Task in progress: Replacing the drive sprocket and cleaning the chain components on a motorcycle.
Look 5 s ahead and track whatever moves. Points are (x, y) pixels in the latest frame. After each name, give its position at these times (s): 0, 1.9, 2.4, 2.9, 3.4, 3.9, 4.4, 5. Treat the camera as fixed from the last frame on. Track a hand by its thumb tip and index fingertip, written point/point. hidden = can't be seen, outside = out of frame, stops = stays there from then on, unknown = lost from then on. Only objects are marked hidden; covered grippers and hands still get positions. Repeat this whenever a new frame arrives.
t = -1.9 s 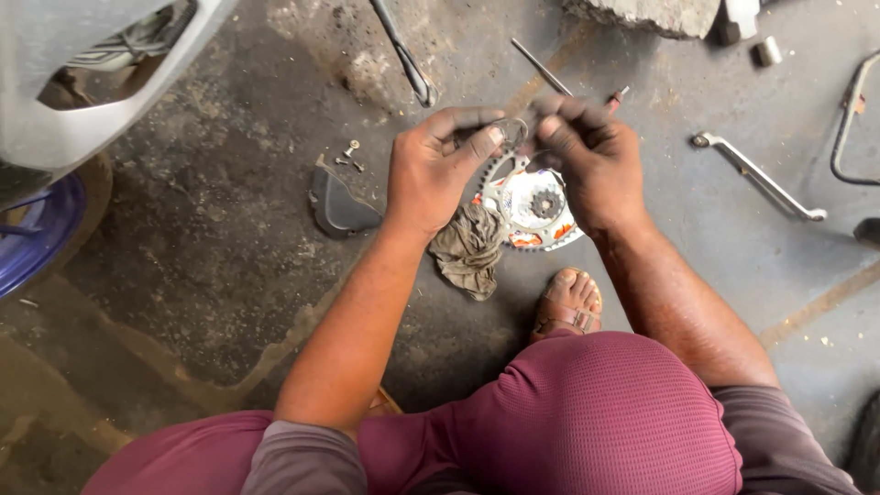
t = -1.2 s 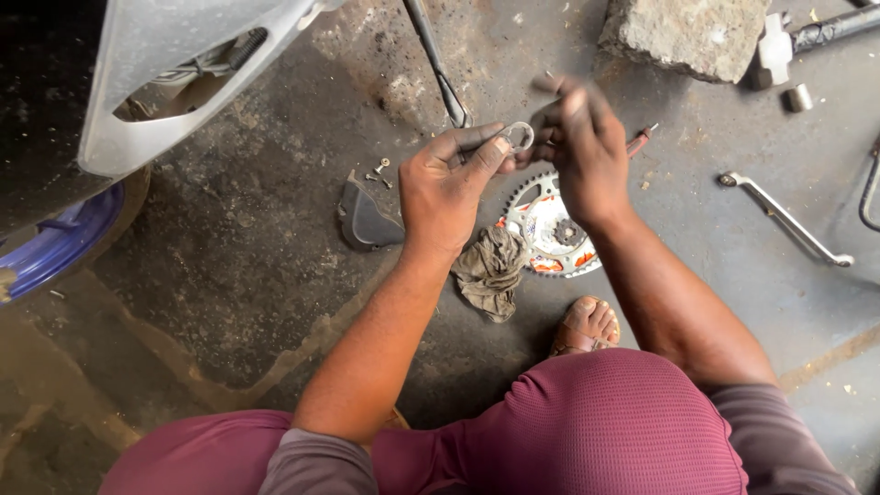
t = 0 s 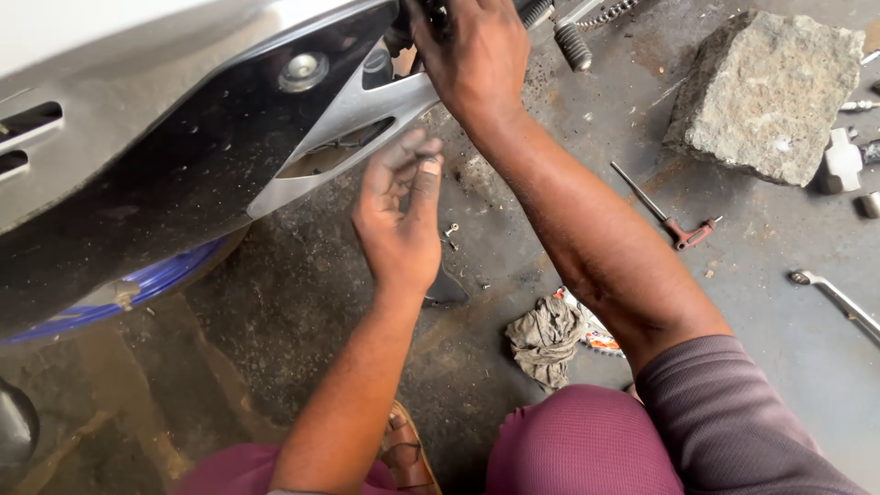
left hand: (431, 164)/(418, 133) (440, 177)/(443, 158) (450, 60)/(447, 24) (457, 57)/(445, 23) (468, 53)/(454, 17) (467, 58)/outside (462, 57)/(445, 2) (466, 55)/outside
right hand: (416, 7)/outside outside outside outside outside outside stops

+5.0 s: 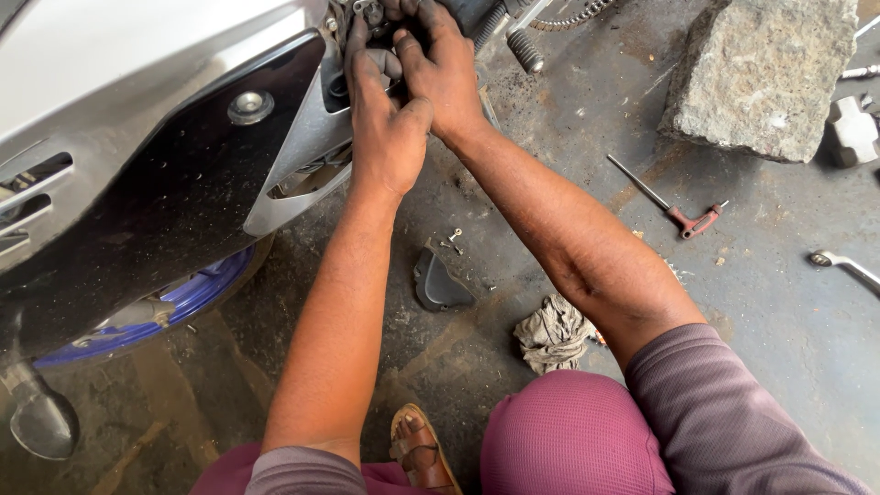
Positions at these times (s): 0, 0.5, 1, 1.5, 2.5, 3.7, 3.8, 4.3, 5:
left hand: (419, 105)/(374, 36) (416, 110)/(360, 29) (411, 106)/(352, 32) (408, 103)/(394, 61) (400, 102)/(380, 71) (406, 121)/(374, 60) (405, 119)/(379, 70) (401, 118)/(385, 81) (397, 114)/(390, 88)
right hand: (400, 31)/(402, 7) (396, 32)/(390, 3) (397, 37)/outside (394, 36)/outside (400, 49)/(389, 1) (394, 52)/outside (396, 48)/outside (408, 60)/(372, 1) (404, 55)/(384, 7)

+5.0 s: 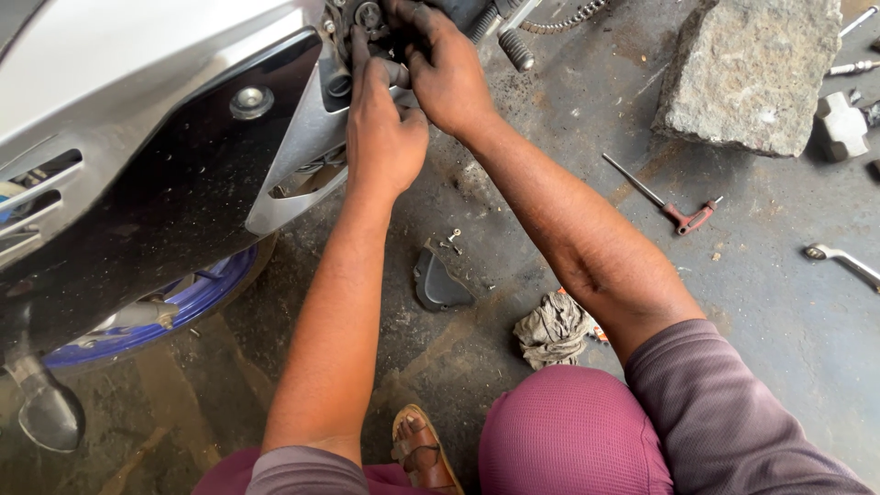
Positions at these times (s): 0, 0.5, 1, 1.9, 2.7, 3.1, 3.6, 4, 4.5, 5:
metal sprocket retainer plate: (369, 16) (366, 14) (366, 16) hidden (347, 5) stops
dirty beige rag: (553, 330) (553, 330) (553, 330) (553, 330) (553, 330) (553, 330) (553, 330) (553, 330) (577, 334) (526, 359)
small dark bolt: (491, 286) (491, 286) (491, 286) (491, 286) (491, 286) (491, 286) (491, 286) (491, 286) (491, 286) (510, 279)
left hand: (406, 108)/(399, 81) (406, 108)/(401, 80) (403, 108)/(401, 84) (396, 111)/(363, 45) (399, 107)/(391, 80) (405, 109)/(388, 74) (366, 51)/(359, 33) (404, 90)/(407, 72) (576, 355)/(571, 311) (507, 333)/(496, 327)
right hand: (413, 49)/outside (413, 51)/(387, 8) (411, 55)/(386, 7) (406, 59)/(373, 16) (403, 49)/(391, 2) (386, 57)/(376, 23) (367, 49)/(381, 22) (436, 111)/(426, 81) (657, 269)/(667, 265) (528, 302)/(525, 288)

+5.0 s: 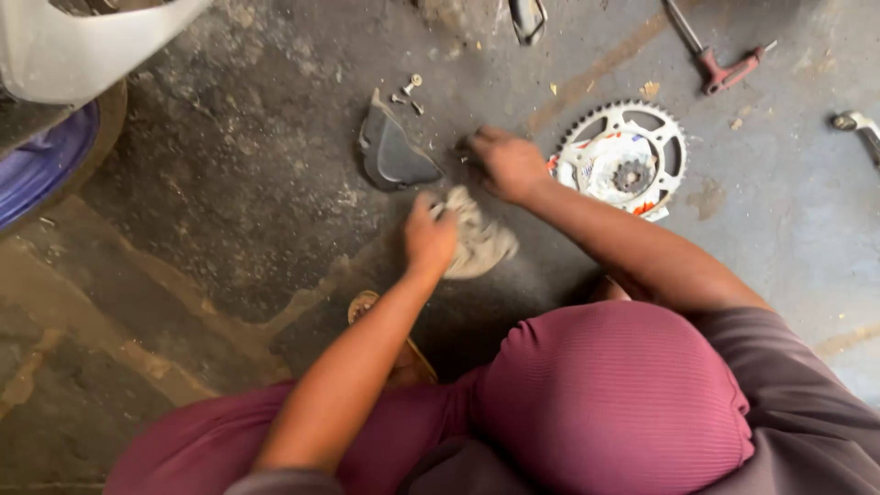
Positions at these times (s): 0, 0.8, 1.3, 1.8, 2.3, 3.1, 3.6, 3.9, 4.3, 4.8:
dirty beige rag: (474, 237) (471, 197) (406, 172) (404, 218) (394, 222) (394, 210) stops
left hand: (450, 205)/(437, 197) (480, 160)/(490, 134) (428, 128)/(430, 116) (427, 201)/(416, 177) (422, 202)/(409, 191) unknown
right hand: (476, 167)/(472, 149) (534, 158)/(521, 113) unknown

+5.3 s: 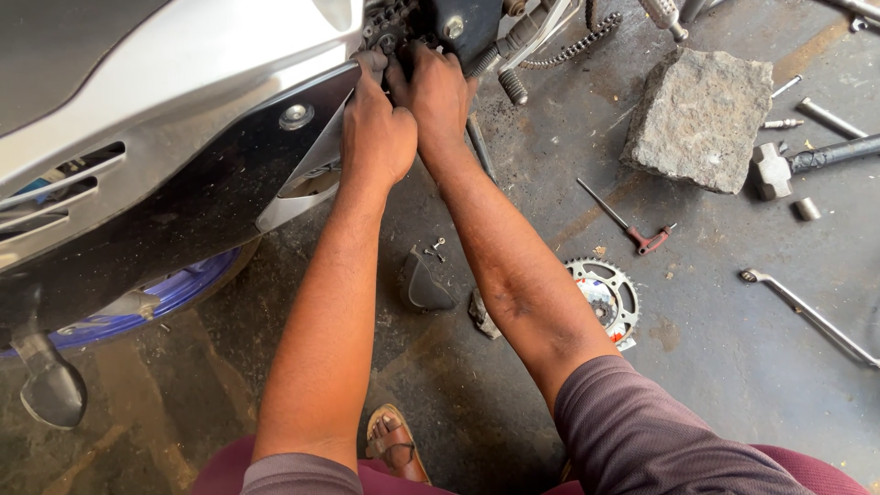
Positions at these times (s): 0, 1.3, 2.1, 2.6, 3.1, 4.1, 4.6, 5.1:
dirty beige rag: (481, 312) (481, 312) (481, 312) (481, 312) (612, 299) (755, 184) hidden hidden
left hand: (391, 117)/(376, 57) (394, 111)/(377, 51) (399, 106)/(385, 48) (524, 232)/(524, 191) (593, 310)/(597, 285) (702, 206)/(721, 177) (732, 190)/(789, 168) (757, 189)/(803, 161)
right hand: (395, 69)/(410, 60) (401, 54)/(418, 52) (408, 56)/(428, 45) (495, 156)/(477, 130) (633, 331)/(634, 312) outside outside unknown

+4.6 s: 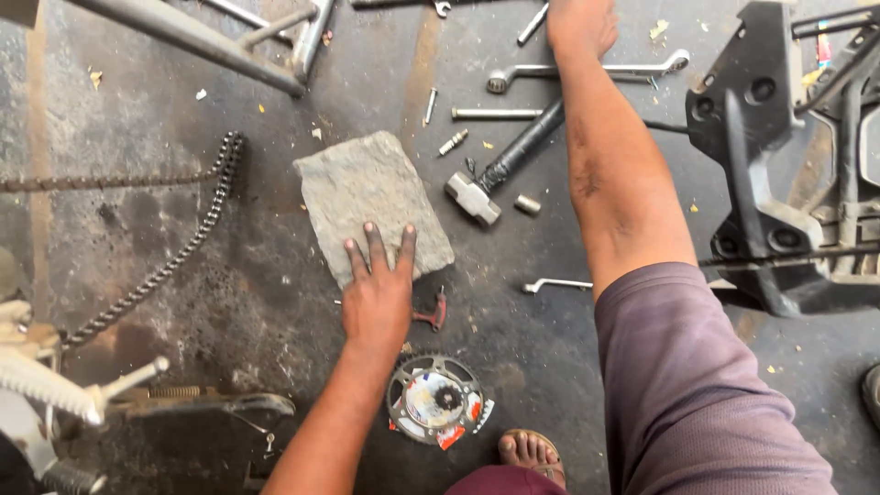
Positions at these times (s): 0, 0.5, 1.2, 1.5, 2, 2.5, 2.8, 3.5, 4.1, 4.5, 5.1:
green T-handle socket wrench: (535, 22) (482, 144) (375, 391) outside outside outside outside outside outside outside outside
left hand: (387, 276)/(408, 225) (403, 262)/(409, 214) (315, 480)/(296, 455) outside outside outside outside outside outside outside outside

